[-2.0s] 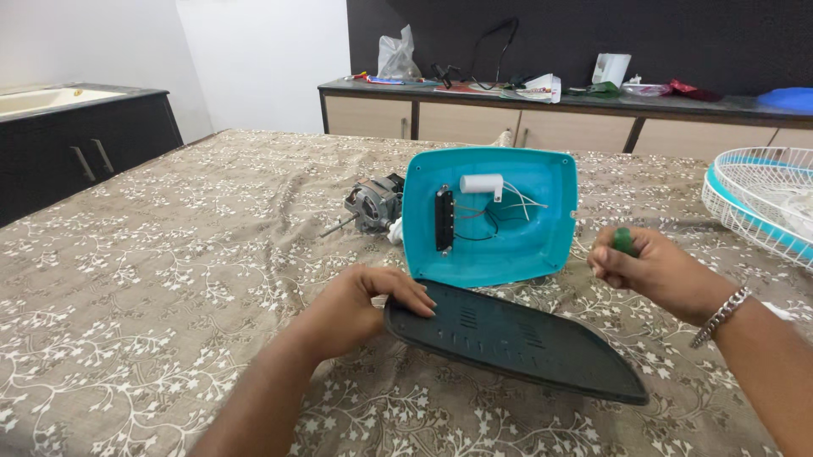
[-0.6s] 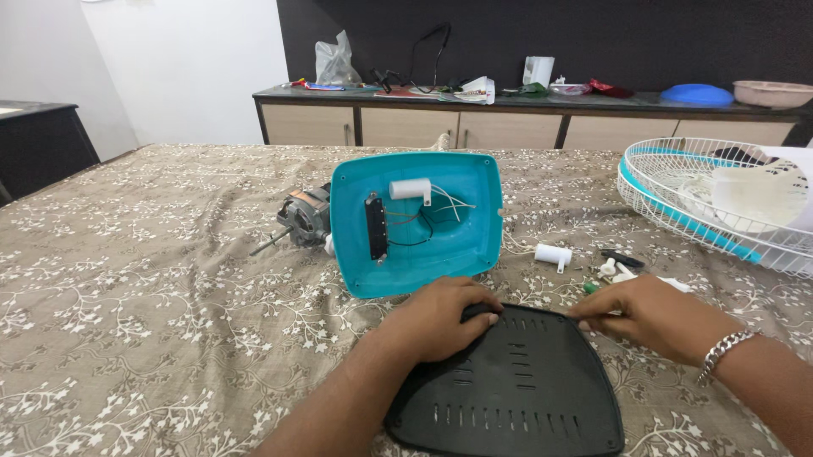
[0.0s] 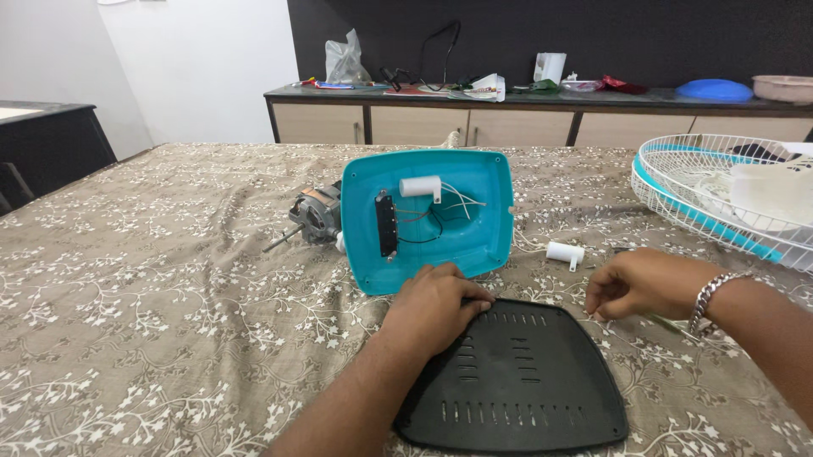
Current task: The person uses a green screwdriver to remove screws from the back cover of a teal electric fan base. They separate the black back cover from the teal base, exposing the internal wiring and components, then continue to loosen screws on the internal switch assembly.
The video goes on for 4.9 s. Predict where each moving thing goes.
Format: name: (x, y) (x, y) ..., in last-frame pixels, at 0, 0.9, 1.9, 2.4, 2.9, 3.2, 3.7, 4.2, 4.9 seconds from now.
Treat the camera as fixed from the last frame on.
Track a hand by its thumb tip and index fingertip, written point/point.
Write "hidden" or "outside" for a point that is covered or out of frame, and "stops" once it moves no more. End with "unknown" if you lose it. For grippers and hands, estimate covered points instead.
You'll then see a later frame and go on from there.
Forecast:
small silver screw: (597, 316) (537, 311) (537, 311) hidden hidden hidden hidden hidden hidden
left hand: (485, 308)/(488, 298) (465, 303)/(469, 297) (467, 300)/(467, 295) (519, 323)/(514, 311) (538, 311)/(527, 302) (527, 306)/(529, 300) (474, 292)/(469, 283) (422, 302)/(411, 288) (431, 293)/(418, 288)
right hand: (597, 317)/(595, 312) (594, 333)/(597, 304) (580, 318)/(577, 318) (541, 312)/(541, 305) (558, 308)/(556, 291) (550, 317)/(547, 288) (555, 311)/(579, 309) (567, 313)/(577, 324) (559, 290)/(577, 313)

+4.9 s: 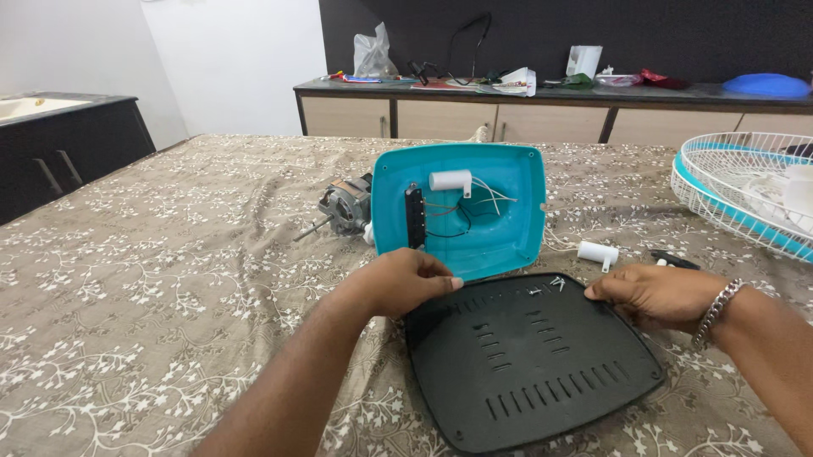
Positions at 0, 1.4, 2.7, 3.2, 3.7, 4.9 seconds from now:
black vented back cover: (528, 358) (496, 358) (178, 317) (183, 323) stops
green screwdriver: (672, 315) (672, 315) (672, 315) (669, 314) (668, 314) (483, 199)
teal fan base: (460, 212) (460, 212) (460, 212) (460, 212) (460, 212) (476, 229)
left hand: (457, 286)/(443, 280) (420, 296)/(417, 307) (102, 305)/(116, 318) (133, 304)/(112, 298) (354, 209)/(355, 215) (404, 225)/(407, 226)
right hand: (587, 286)/(605, 310) (494, 272)/(503, 270) (420, 287)/(439, 297) (512, 263)/(529, 263) (633, 306)/(649, 288) (504, 191)/(515, 173)

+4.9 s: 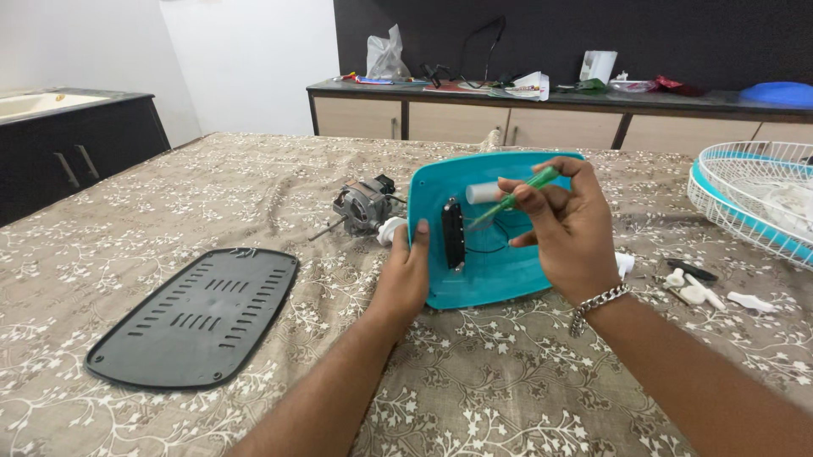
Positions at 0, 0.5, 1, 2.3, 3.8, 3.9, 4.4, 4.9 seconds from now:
green screwdriver: (511, 199) (509, 223) (570, 203) (537, 217) (534, 220) (530, 218) (523, 215) (522, 222)
left hand: (421, 224)/(423, 226) (459, 219)/(426, 170) (455, 227)/(456, 168) (498, 225)/(499, 186) (499, 223)/(501, 189) (498, 222)/(501, 197) (495, 217)/(496, 209) (493, 218)/(495, 210)
right hand: (526, 192)/(538, 175) (513, 232)/(524, 214) (585, 202)/(596, 190) (541, 220)/(553, 209) (528, 223)/(546, 213) (523, 227)/(535, 214) (513, 222)/(522, 201) (505, 229)/(513, 214)

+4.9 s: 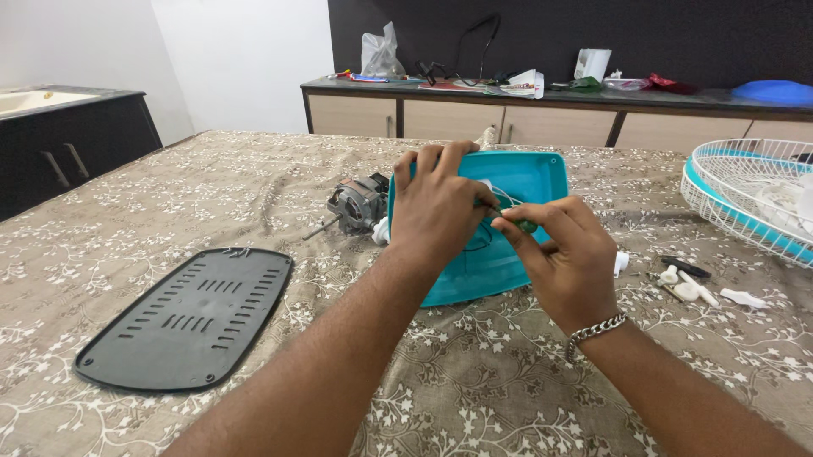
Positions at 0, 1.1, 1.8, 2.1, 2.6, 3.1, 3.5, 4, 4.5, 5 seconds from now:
white cylindrical capacitor: (485, 185) (482, 185) (483, 186) (483, 187) (484, 187) (479, 193) (475, 198) stops
right hand: (499, 226)/(508, 211) (506, 226)/(511, 209) (513, 236)/(504, 215) (515, 230)/(512, 209) (510, 230)/(510, 200) (511, 230)/(509, 186) (515, 231)/(508, 196) (520, 224)/(522, 189) (520, 225)/(513, 193) (513, 224)/(507, 198)

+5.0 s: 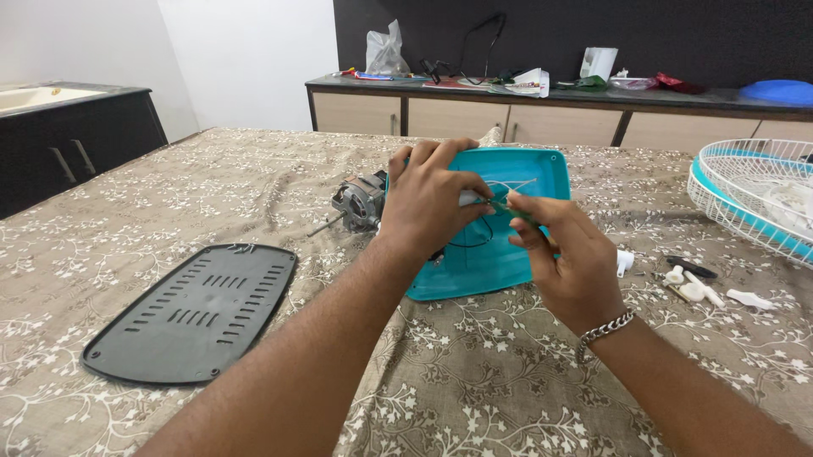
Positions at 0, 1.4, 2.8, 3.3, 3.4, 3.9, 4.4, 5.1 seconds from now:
green screwdriver: (517, 212) (508, 211) (513, 212) (513, 212) (514, 207) (534, 202) (516, 204) (524, 236)
left hand: (487, 219)/(482, 201) (484, 220)/(484, 198) (488, 215)/(486, 198) (487, 215)/(487, 197) (488, 216)/(488, 198) (492, 215)/(485, 199) (495, 213)/(496, 201) (383, 262)/(380, 247)
right hand: (515, 221)/(509, 194) (512, 226)/(508, 203) (510, 223)/(515, 196) (508, 226)/(515, 201) (514, 222)/(520, 198) (532, 212)/(529, 193) (517, 208)/(499, 237) (486, 239)/(504, 211)

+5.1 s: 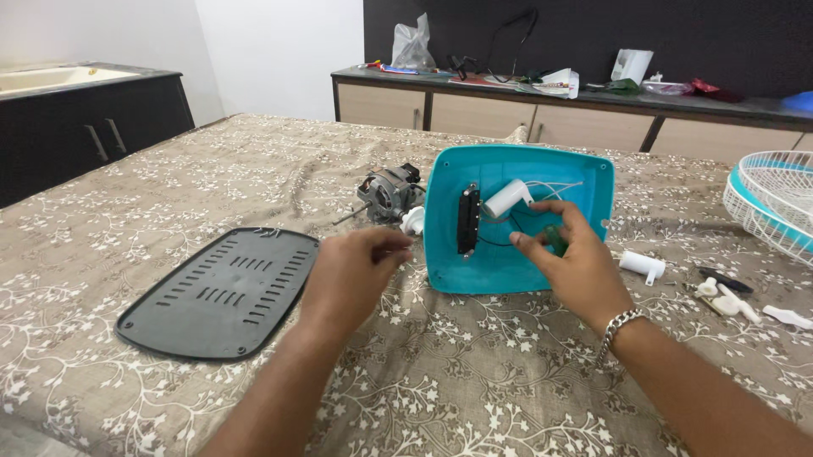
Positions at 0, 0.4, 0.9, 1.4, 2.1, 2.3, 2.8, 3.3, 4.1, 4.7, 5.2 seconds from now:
black vented back cover: (227, 291) (227, 291) (227, 291) (227, 291) (227, 291) (227, 291) (237, 291) (238, 293) (245, 297) (244, 291) (244, 291)
green screwdriver: (554, 239) (532, 222) (500, 259) (468, 268) (408, 299) (409, 299) (403, 299) (343, 284) (337, 273) (559, 165) (542, 216)
white cylindrical capacitor: (507, 198) (500, 197) (486, 253) (487, 261) (488, 271) stops
left hand: (411, 256)/(409, 242) (278, 283)/(275, 271) (275, 303)/(275, 296) (306, 277)/(297, 267) (332, 288)/(319, 248) (258, 292)/(201, 265) (203, 284)/(179, 269) (195, 277)/(173, 274) (219, 270)/(197, 255) (478, 215)/(472, 172) (458, 200)/(462, 177)
right hand: (515, 239)/(535, 213) (498, 223)/(520, 176) (470, 272)/(499, 236) (425, 269)/(422, 275) (379, 297)/(369, 308) (378, 298)/(368, 305) (370, 300)/(365, 310) (308, 307)/(310, 303) (307, 284)/(293, 289) (557, 166)/(552, 161) (543, 216)/(546, 209)

